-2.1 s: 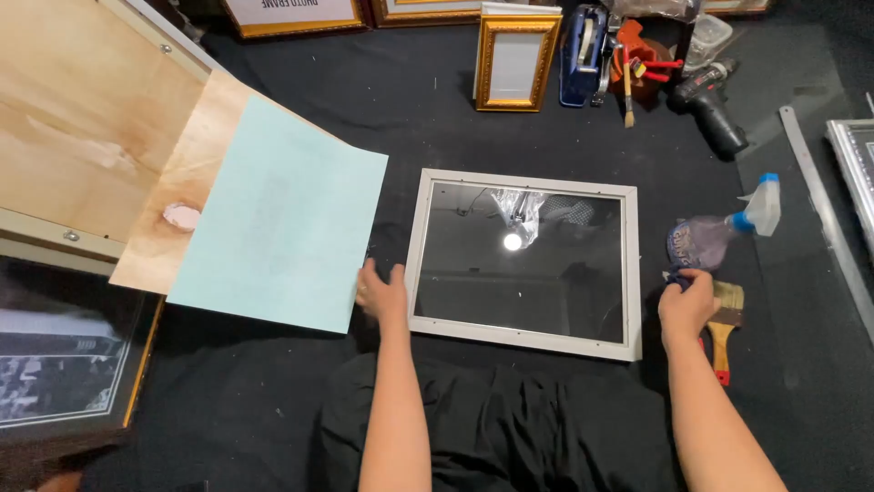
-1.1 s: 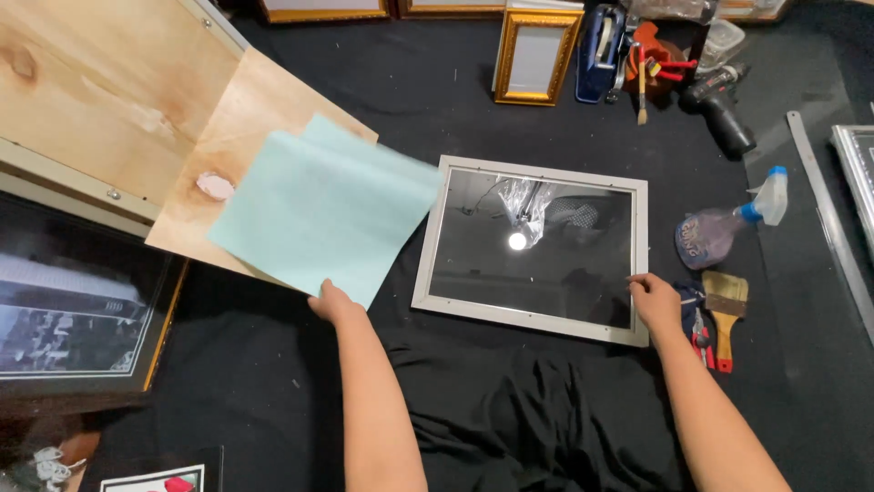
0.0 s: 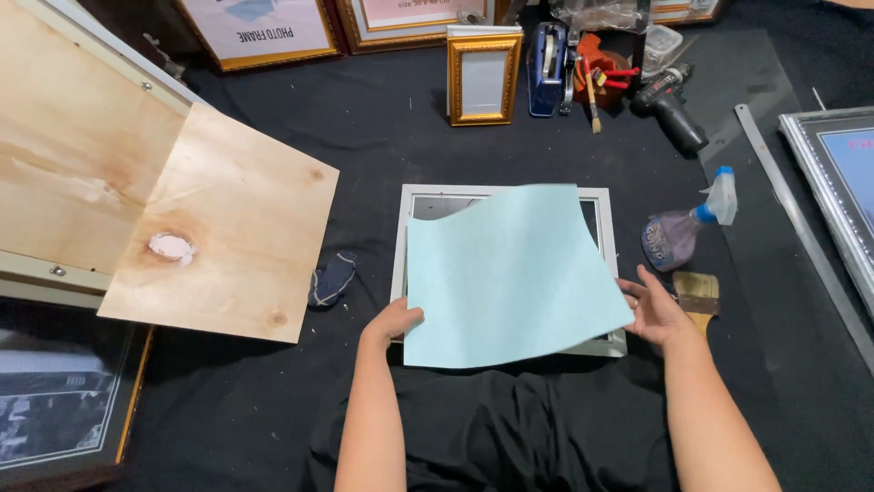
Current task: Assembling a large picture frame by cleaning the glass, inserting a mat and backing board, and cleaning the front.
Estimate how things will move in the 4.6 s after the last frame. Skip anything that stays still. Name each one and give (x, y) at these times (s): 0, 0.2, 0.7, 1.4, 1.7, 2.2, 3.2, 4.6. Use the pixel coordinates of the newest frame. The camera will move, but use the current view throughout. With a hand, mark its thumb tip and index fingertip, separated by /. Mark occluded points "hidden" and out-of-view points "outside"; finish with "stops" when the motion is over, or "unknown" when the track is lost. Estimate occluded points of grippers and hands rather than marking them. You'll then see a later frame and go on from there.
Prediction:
light blue paper sheet: (505, 280) (510, 286) (509, 274) (510, 265) stops
left hand: (427, 318)/(422, 303) (419, 306)/(408, 291) (406, 302)/(408, 275) (408, 292)/(406, 274) (410, 287)/(398, 265) (404, 305)/(388, 299) (419, 319)/(391, 306) (422, 297)/(386, 296)
right hand: (640, 263)/(615, 281) (602, 306)/(612, 302) (607, 295)/(614, 288) (610, 295)/(612, 286) (626, 284)/(628, 276) (607, 299)/(622, 296) (603, 305)/(625, 292) (603, 276)/(630, 281)

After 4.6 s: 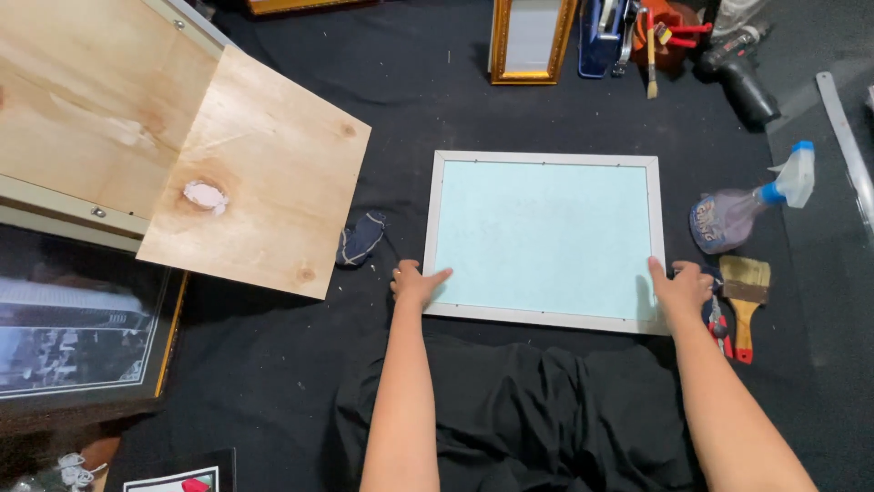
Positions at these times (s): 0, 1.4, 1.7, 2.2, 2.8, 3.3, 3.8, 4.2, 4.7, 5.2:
plywood backing board: (262, 175) (406, 186) (300, 135) (525, 197) (547, 239) (545, 239) stops
left hand: (452, 270)/(414, 266) (385, 261)/(389, 260) (310, 248)/(302, 249) (401, 255)/(406, 248) (443, 269)/(431, 260) (442, 268)/(433, 249) (443, 269)/(434, 250) (443, 269)/(433, 250) (446, 259)/(434, 239) (449, 267)/(436, 245)
right hand: (647, 260)/(676, 267) (628, 285)/(629, 284) (627, 280)/(630, 280) (746, 249)/(698, 250) (663, 253)/(675, 257) (653, 259)/(663, 262) (650, 262)/(658, 264) (650, 264)/(656, 262) (650, 271)/(654, 265) (658, 285)/(660, 275)

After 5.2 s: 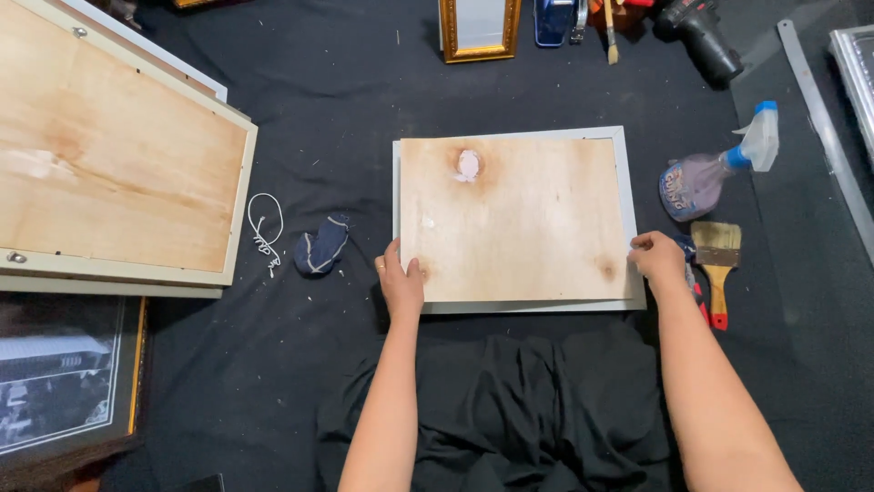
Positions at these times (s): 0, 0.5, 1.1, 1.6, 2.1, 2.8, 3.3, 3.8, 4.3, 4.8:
left hand: (417, 263)/(400, 242) (427, 267)/(400, 240) (424, 264)/(402, 242) (428, 267)/(407, 246) (430, 266)/(411, 254) (432, 268)/(416, 264) (431, 268)/(414, 262) (429, 274)/(412, 252) (430, 310)/(406, 271) (429, 307)/(409, 273)
right hand: (633, 255)/(635, 245) (605, 271)/(634, 244) (609, 265)/(631, 242) (612, 267)/(629, 232) (615, 265)/(632, 232) (617, 264)/(631, 229) (618, 264)/(632, 230) (620, 264)/(636, 232) (619, 261)/(635, 235) (580, 301)/(621, 240)

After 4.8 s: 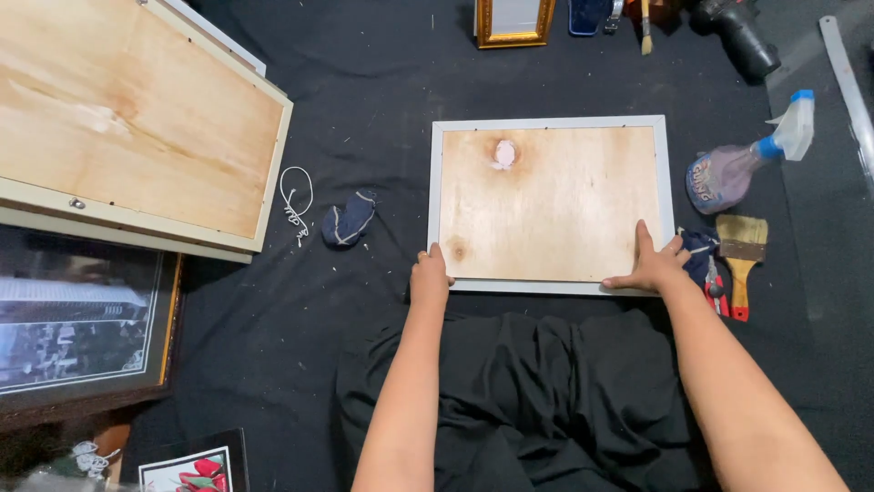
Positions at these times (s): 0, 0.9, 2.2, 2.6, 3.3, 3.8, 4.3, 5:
left hand: (451, 281)/(433, 248) (460, 267)/(437, 247) (430, 244)/(438, 240) (441, 232)/(429, 230) (446, 239)/(429, 237) (439, 241)/(428, 237) (454, 271)/(440, 249) (460, 269)/(435, 246)
right hand: (600, 280)/(644, 223) (600, 287)/(639, 222) (506, 267)/(494, 236) (511, 269)/(498, 240) (510, 267)/(498, 238) (511, 267)/(499, 239) (530, 258)/(534, 231) (509, 302)/(515, 303)

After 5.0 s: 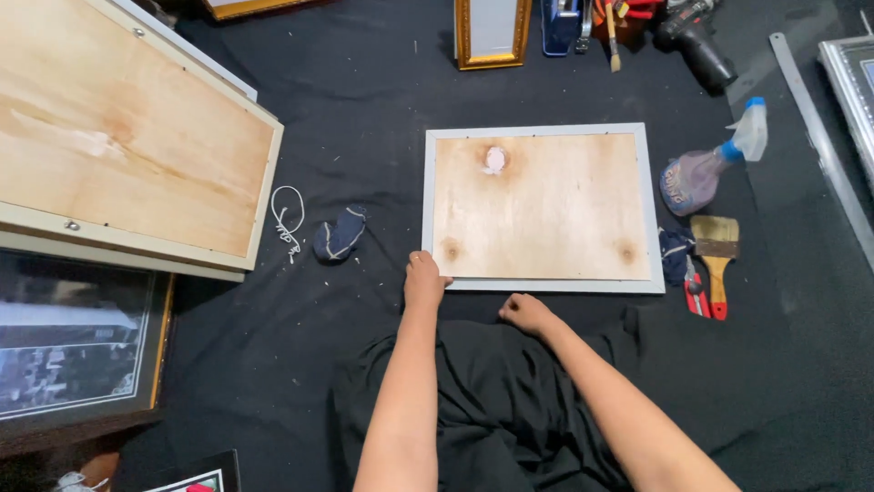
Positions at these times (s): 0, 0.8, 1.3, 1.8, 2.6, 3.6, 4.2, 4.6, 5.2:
left hand: (452, 281)/(426, 260) (459, 271)/(436, 260) (458, 278)/(425, 282) (455, 275)/(423, 285) (458, 271)/(429, 274) (463, 269)/(435, 259) (498, 276)/(490, 244) (525, 270)/(524, 256) (524, 266)/(524, 254)
right hand: (501, 311)/(507, 312) (547, 273)/(542, 290) (549, 271)/(542, 290) (550, 272)/(542, 289) (564, 270)/(565, 290) (554, 269)/(544, 287) (551, 282)/(540, 292) (554, 286)/(544, 294) (546, 277)/(544, 294)

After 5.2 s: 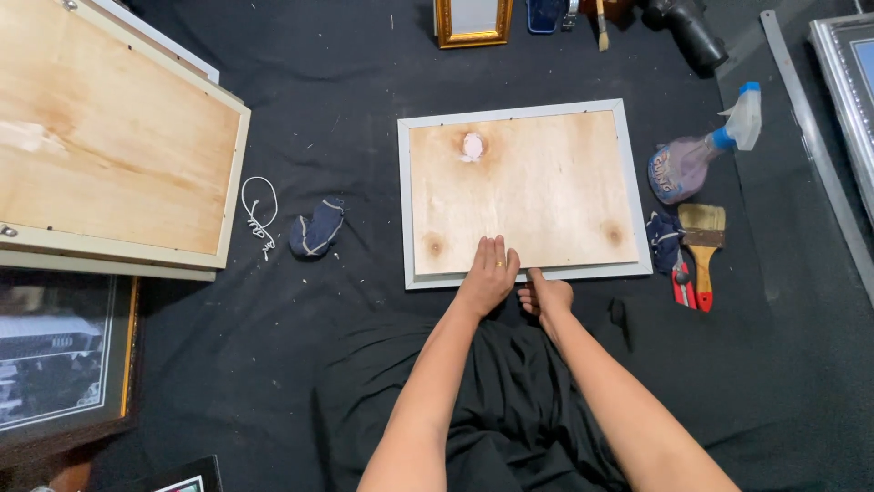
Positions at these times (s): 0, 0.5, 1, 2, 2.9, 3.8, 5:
left hand: (510, 260)/(510, 248) (509, 260)/(510, 248) (506, 257)/(508, 249) (423, 256)/(392, 254) (425, 270)/(387, 266) (497, 210)/(488, 171) (492, 255)/(469, 210)
right hand: (532, 269)/(529, 286) (530, 270)/(528, 285) (532, 282)/(529, 290) (535, 266)/(530, 287) (628, 225)/(632, 232) (585, 223)/(595, 195) (587, 224)/(603, 194)

